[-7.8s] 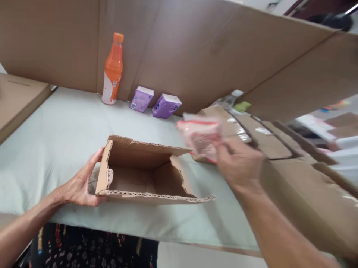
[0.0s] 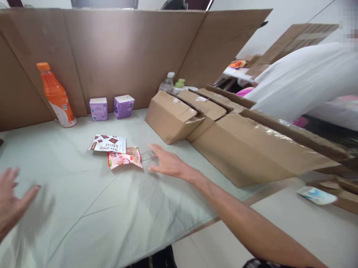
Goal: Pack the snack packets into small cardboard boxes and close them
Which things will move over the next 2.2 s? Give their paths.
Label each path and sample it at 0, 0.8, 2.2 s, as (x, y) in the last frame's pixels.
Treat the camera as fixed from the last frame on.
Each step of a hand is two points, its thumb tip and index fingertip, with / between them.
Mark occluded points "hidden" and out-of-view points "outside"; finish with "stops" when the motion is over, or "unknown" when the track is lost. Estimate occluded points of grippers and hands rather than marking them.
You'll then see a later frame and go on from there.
small open cardboard box: (171, 118) (167, 111) (137, 222)
left hand: (48, 186)/(37, 167) (68, 178)/(63, 167) (93, 261)/(73, 195)
right hand: (149, 163)/(145, 143) (172, 115)/(179, 99) (135, 210)/(137, 217)

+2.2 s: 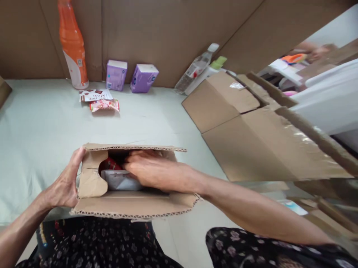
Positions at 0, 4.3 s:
small open cardboard box: (131, 182) outside
small open cardboard box: (219, 100) (121, 161)
white and red snack packet pair: (119, 176) (116, 102)
left hand: (92, 199)/(80, 148) (76, 184)/(64, 142)

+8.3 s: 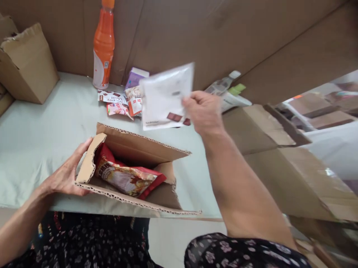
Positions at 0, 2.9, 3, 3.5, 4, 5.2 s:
small open cardboard box: (296, 182) (285, 173) (271, 180) (249, 200) (158, 187) (147, 180)
white snack pouch: (167, 98) (147, 141) (147, 141) (159, 126) (161, 128) (161, 128)
clear and red snack bag: hidden hidden hidden hidden (152, 182) (185, 129)
right hand: (181, 96)/(178, 99) (299, 171)/(300, 174) (295, 178)/(296, 184) (292, 211)/(282, 217) (169, 218)/(165, 220) (230, 140)/(214, 142)

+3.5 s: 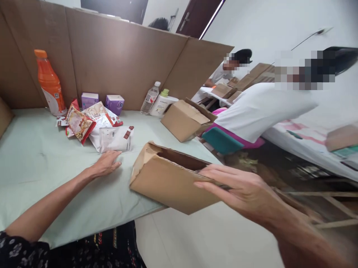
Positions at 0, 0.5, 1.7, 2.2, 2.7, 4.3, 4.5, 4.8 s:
small open cardboard box: (173, 179) (85, 194) (100, 191) (102, 184) hidden hidden hidden (26, 108)
small open cardboard box: (186, 120) (186, 120) (186, 120) (186, 120) (186, 120) hidden (194, 125) (182, 166)
clear and red snack bag: hidden (95, 190) (110, 140) (115, 110) (122, 116) stops
left hand: (120, 164)/(122, 155) (53, 234)/(52, 169) (76, 211)/(73, 167) (65, 218)/(56, 173) unknown
right hand: (197, 177)/(198, 184) (103, 217)/(108, 222) (131, 141)/(125, 145) (120, 121)/(118, 122) (135, 142)/(133, 141) unknown

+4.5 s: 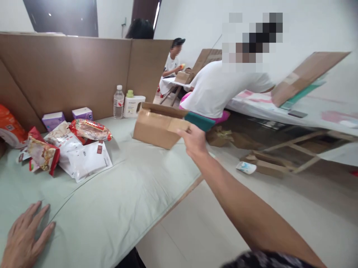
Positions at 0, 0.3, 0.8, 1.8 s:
small open cardboard box: (159, 127) (154, 179) outside outside
red-edged packet with white pouch: hidden hidden (59, 243) (51, 245)
left hand: (48, 223)/(47, 207) (70, 233)/(61, 203) outside outside/(19, 226)
right hand: (172, 125)/(176, 123) (200, 182)/(198, 171) outside (62, 250)/(55, 261)

